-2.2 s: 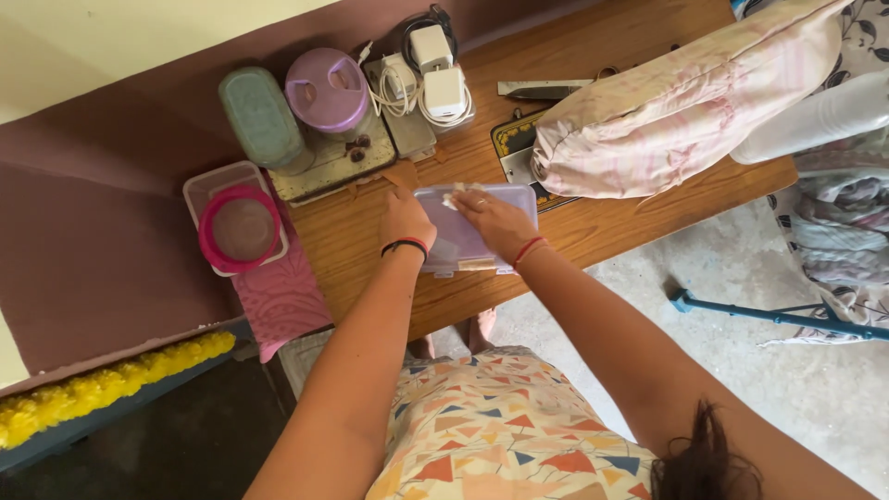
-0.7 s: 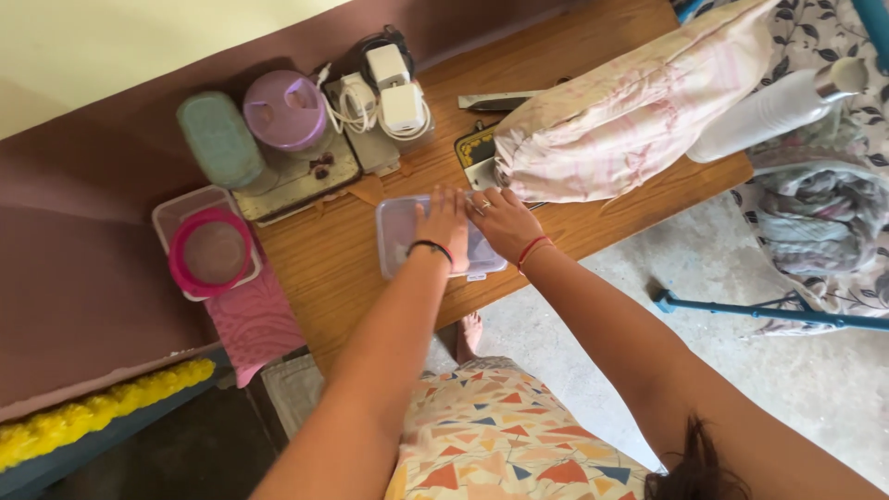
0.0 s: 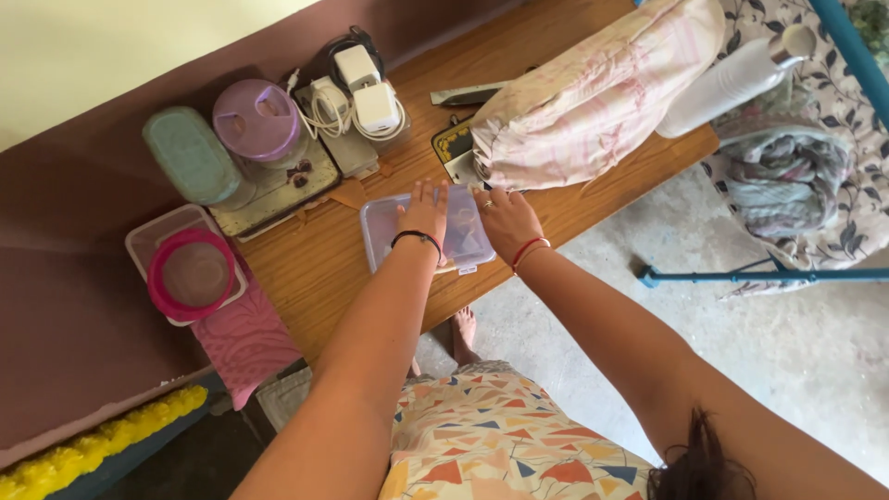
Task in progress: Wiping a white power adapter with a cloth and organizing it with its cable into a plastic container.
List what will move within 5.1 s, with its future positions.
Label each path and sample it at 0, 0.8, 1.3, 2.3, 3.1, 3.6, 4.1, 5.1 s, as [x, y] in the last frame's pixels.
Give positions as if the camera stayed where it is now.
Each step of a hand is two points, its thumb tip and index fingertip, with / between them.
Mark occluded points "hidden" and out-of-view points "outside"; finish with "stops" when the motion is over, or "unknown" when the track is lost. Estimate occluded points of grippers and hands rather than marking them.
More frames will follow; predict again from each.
translucent lilac plastic box: [425, 232] [429, 227] [436, 236] [437, 237] [444, 235] [435, 240] [430, 236] [445, 233]
small crumpled whitish cloth: hidden [496, 243] [468, 219] hidden [455, 200] [443, 206] [410, 217] [390, 210]
left hand: [441, 268]/[445, 180] [457, 261]/[449, 188] [462, 220]/[470, 204] [483, 215]/[481, 215] [446, 203]/[449, 187] [439, 221]/[438, 213] [421, 233]/[420, 229] [400, 209]/[400, 212]
right hand: [488, 213]/[476, 188] [511, 257]/[490, 235] [500, 226]/[478, 199] [479, 261]/[492, 200] [483, 261]/[511, 183] [481, 273]/[473, 178] [474, 272]/[464, 186] [494, 275]/[469, 183]

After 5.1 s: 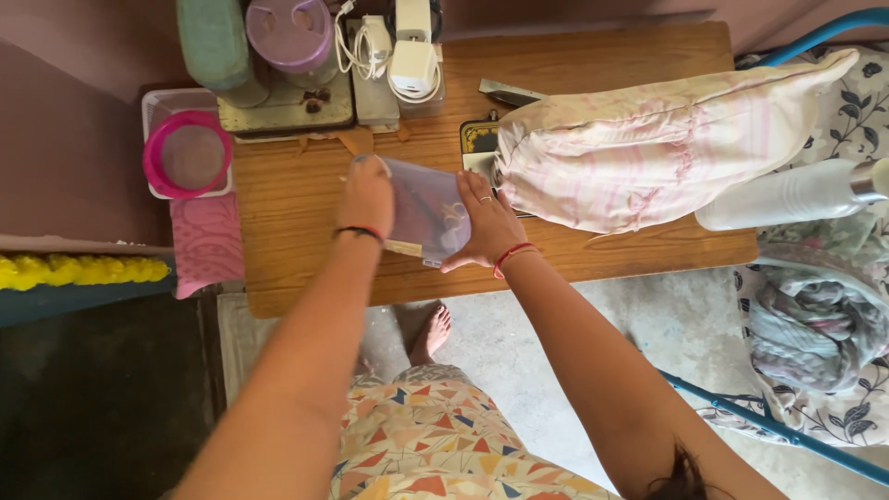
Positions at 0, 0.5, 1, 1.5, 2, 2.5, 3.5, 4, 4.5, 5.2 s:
translucent lilac plastic box: [421, 211] [413, 212] [414, 217] [404, 215] [403, 218] [415, 216] [413, 213] [414, 217] [406, 210] [410, 224]
small crumpled whitish cloth: [378, 165] [334, 163] [399, 176] [339, 170] [329, 220] [339, 164] [353, 238] [391, 248] [399, 239] [391, 255]
left hand: [387, 168]/[388, 173] [363, 171]/[366, 170] [392, 189]/[396, 185] [357, 198]/[361, 196] [351, 241]/[357, 238] [357, 195]/[359, 192] [346, 234]/[352, 233] [386, 241]/[388, 240] [394, 238]/[401, 217] [373, 250]/[394, 229]
right hand: [445, 273]/[461, 171] [441, 274]/[457, 172] [443, 278]/[458, 175] [449, 283]/[468, 177] [449, 285]/[464, 181] [381, 282]/[362, 213] [391, 254]/[375, 211] [397, 262]/[378, 216] [413, 253]/[409, 230] [453, 288]/[451, 218]

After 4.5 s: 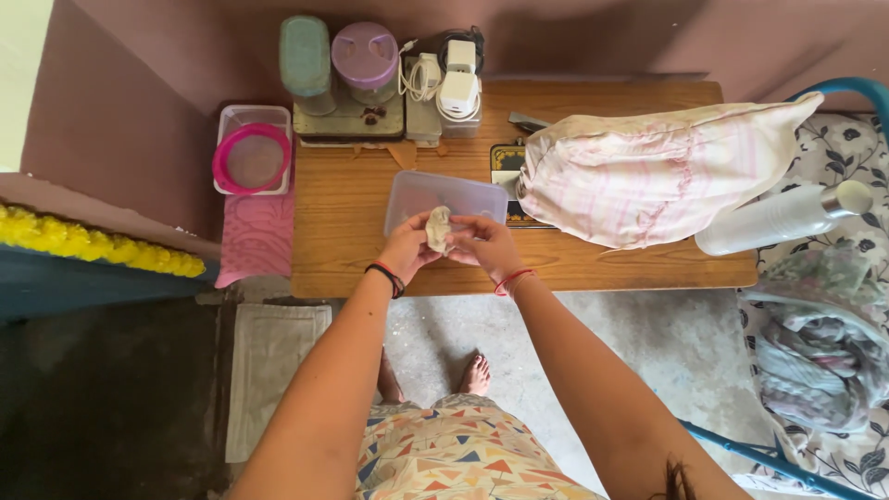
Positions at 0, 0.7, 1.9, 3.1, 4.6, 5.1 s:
translucent lilac plastic box: [447, 206] [448, 220] [444, 220] [448, 223] [447, 213] [429, 186]
small crumpled whitish cloth: [439, 229] [432, 240] [475, 247] hidden [404, 202] [420, 158]
left hand: [434, 229]/[441, 212] [417, 234]/[437, 218] [461, 254]/[460, 254] [491, 225]/[493, 225] [396, 206]/[401, 201] [410, 175]/[422, 164]
right hand: [452, 240]/[449, 222] [483, 279]/[487, 214] [488, 276]/[483, 220] [476, 268]/[501, 202] [486, 257]/[466, 213] [450, 219]/[461, 181]

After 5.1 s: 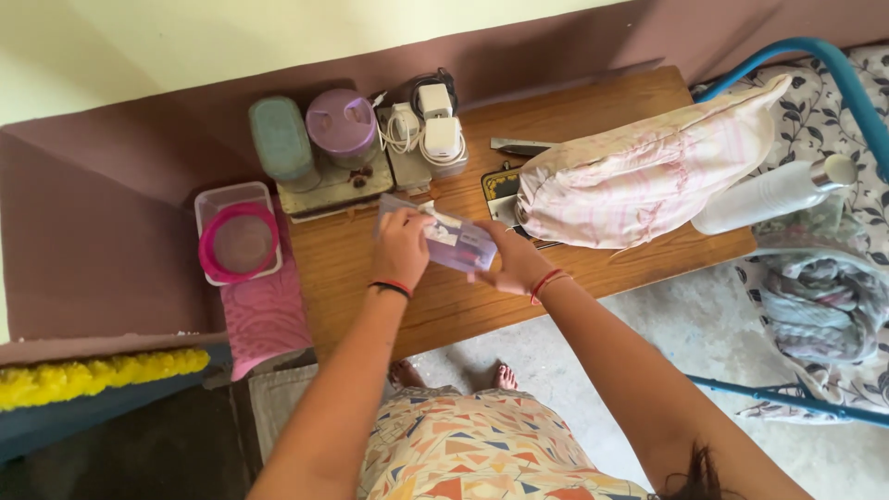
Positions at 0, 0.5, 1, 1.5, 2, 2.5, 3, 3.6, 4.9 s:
translucent lilac plastic box: [439, 235] [440, 220] [439, 220] [450, 237] [452, 235] [512, 247] [716, 378] outside hidden
small crumpled whitish cloth: [428, 212] [419, 210] [409, 203] [412, 199] [415, 197] hidden hidden hidden hidden
left hand: [421, 231]/[431, 219] [411, 211]/[421, 205] [394, 207]/[405, 200] [448, 262]/[458, 249] [407, 197]/[419, 193] [455, 180]/[462, 227] [674, 303]/[662, 317] outside unknown
right hand: [471, 265]/[471, 223] [467, 272]/[480, 222] [466, 272]/[484, 222] [491, 251]/[486, 260] [493, 241]/[490, 250] [550, 294]/[567, 235] [764, 457]/[803, 409] outside unknown

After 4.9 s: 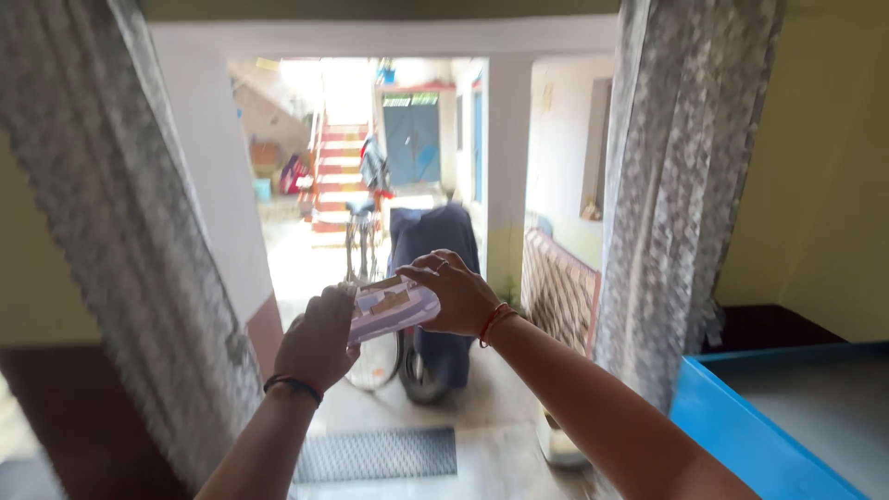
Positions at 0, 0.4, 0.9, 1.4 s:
translucent lilac plastic box: [390, 307] [340, 167] [352, 70] outside
left hand: [354, 347]/[348, 302] [303, 195]/[308, 144] [313, 98]/[317, 43] [322, 12]/outside
right hand: [415, 327]/[401, 274] [364, 193]/[352, 136] [377, 99]/[366, 38] [375, 7]/outside

